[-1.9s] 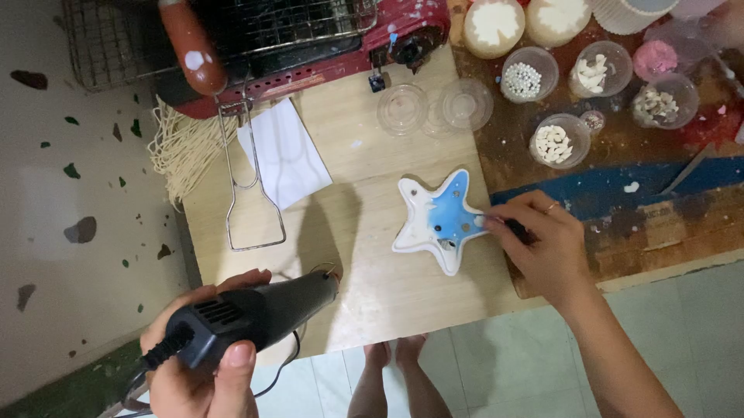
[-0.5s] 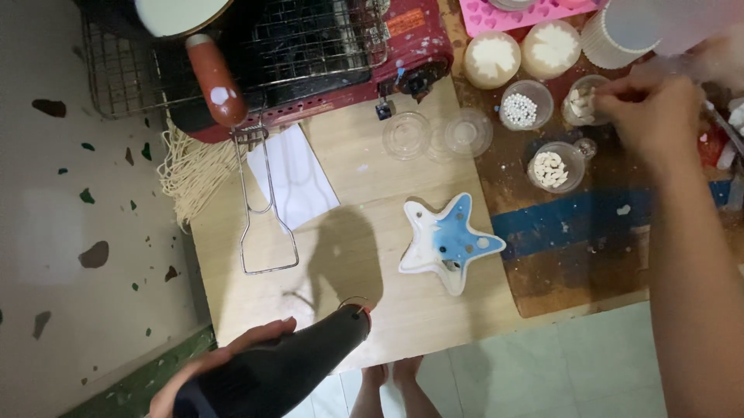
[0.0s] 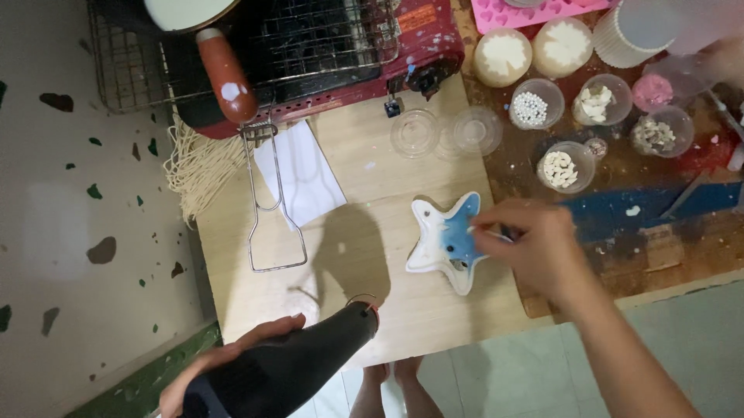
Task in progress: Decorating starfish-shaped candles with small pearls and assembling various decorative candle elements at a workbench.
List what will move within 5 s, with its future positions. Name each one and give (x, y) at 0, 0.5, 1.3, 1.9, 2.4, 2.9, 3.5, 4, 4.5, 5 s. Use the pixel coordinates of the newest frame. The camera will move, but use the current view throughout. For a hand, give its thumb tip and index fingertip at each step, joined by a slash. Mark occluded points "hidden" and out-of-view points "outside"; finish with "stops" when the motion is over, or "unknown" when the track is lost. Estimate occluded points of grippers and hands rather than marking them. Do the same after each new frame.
black heat gun with red nozzle: (285, 365) (282, 369) (277, 374) (296, 366) (341, 353) (327, 345) (328, 367) (331, 362) (312, 355) (345, 331)
small white shell decoration: (472, 229) (447, 243) (443, 231) (462, 235) stops
left hand: (258, 344)/(297, 323) (237, 342)/(288, 329) (236, 348)/(288, 334) (225, 366)/(286, 334) (269, 360)/(327, 322) (265, 340)/(316, 309) (315, 407)/(282, 328) (313, 411)/(285, 328) (245, 335)/(303, 320) (282, 325)/(326, 290)
right hand: (477, 235)/(474, 219) (455, 244)/(459, 233) (454, 236)/(457, 228) (555, 204)/(557, 192) (570, 282)/(572, 274) (565, 311)/(566, 300) (462, 273)/(463, 260) (490, 269)/(492, 253) (575, 135)/(577, 119) (529, 111)/(540, 100)

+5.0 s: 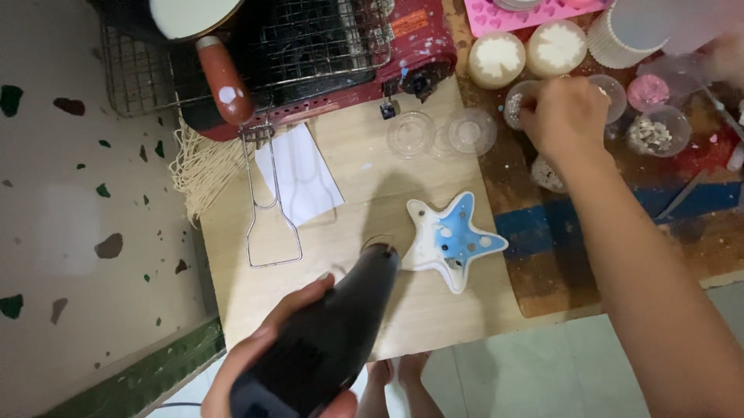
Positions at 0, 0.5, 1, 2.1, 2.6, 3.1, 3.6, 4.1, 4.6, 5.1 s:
black heat gun with red nozzle: (331, 329) (398, 300) (401, 285) (367, 307) (307, 329) (320, 305) (366, 235) (309, 248) (310, 234) (305, 238)
left hand: (268, 321)/(315, 289) (452, 350)/(355, 268) (440, 339)/(354, 248) (401, 363)/(322, 274) (328, 378)/(257, 308) (338, 299)/(306, 260) (393, 227)/(362, 203) (388, 198)/(368, 158) (389, 199)/(384, 164) (387, 206)/(383, 169)
right hand: (523, 113)/(533, 102) (521, 110)/(532, 98) (537, 101)/(544, 89) (465, 238)/(459, 224) (475, 234)/(462, 221) (455, 232)/(451, 220) (460, 226)/(457, 216) (710, 107)/(721, 95) (658, 93)/(720, 63) (716, 102)/(697, 104)

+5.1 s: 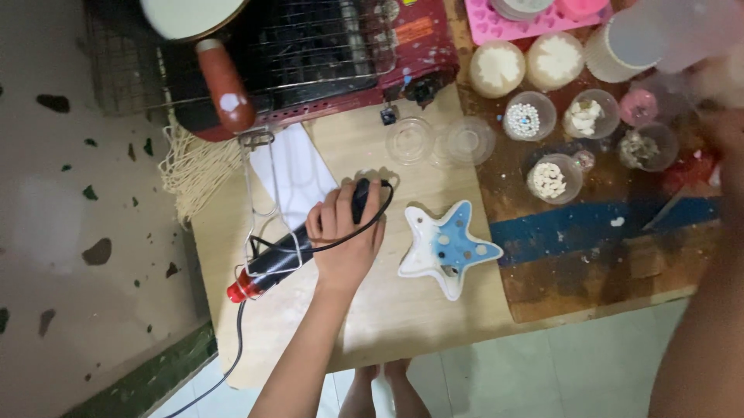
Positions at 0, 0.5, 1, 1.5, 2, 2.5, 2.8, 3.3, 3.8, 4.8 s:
right hand: (695, 118)/(677, 119) (434, 239)/(432, 232) (445, 245)/(441, 232) (462, 237)/(459, 225) (452, 250)/(450, 235) (455, 263)/(456, 253) (459, 271)/(461, 259) (659, 185)/(654, 183) (641, 121)/(633, 103) (548, 236)/(526, 248)

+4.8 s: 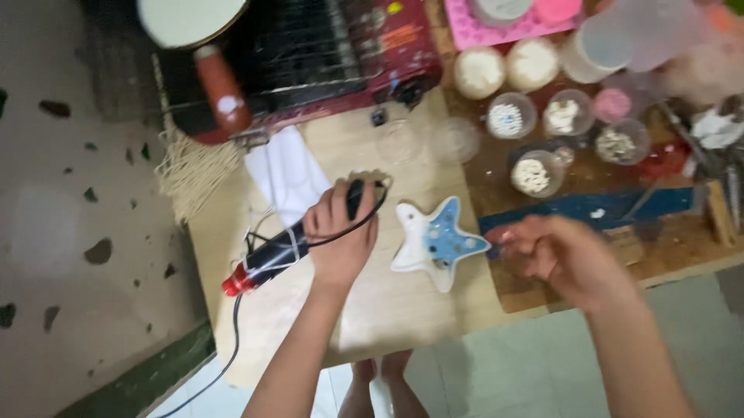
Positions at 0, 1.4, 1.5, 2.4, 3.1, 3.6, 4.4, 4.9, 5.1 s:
right hand: (534, 222)/(514, 234) (441, 261)/(441, 248) (448, 258)/(447, 247) (444, 292)/(445, 278) (459, 294)/(465, 275) (450, 300)/(462, 283) (443, 277)/(454, 270) (404, 277)/(411, 275) (411, 271)/(418, 268)

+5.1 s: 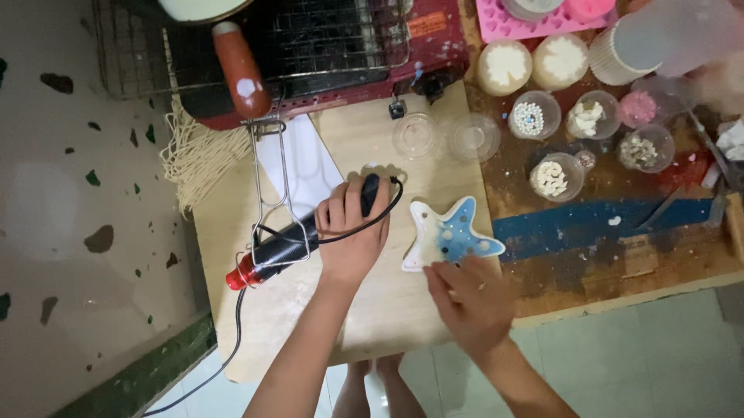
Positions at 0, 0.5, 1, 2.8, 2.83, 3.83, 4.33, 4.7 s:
right hand: (429, 270)/(438, 267) (489, 244)/(488, 229) (504, 197)/(517, 191) unknown

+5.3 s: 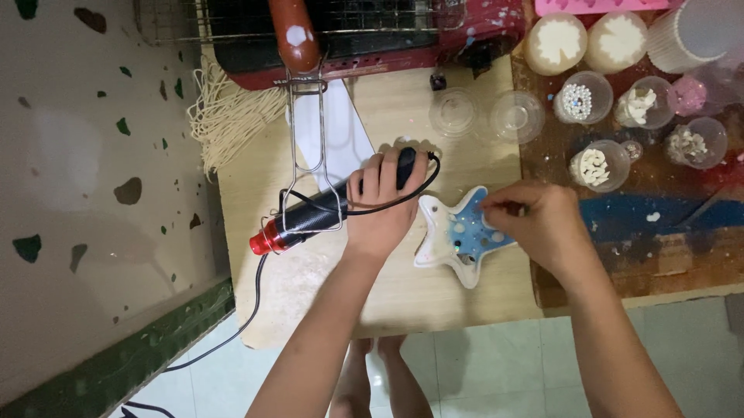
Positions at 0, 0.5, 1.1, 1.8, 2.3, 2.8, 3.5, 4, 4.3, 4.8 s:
right hand: (487, 215)/(486, 200) (486, 218)/(477, 205) (485, 257)/(484, 246) (480, 256)/(474, 242) (484, 258)/(483, 246) (474, 281)/(478, 271) (486, 288)/(503, 274) (444, 252)/(471, 249) (457, 256)/(470, 246) (458, 256)/(454, 231)

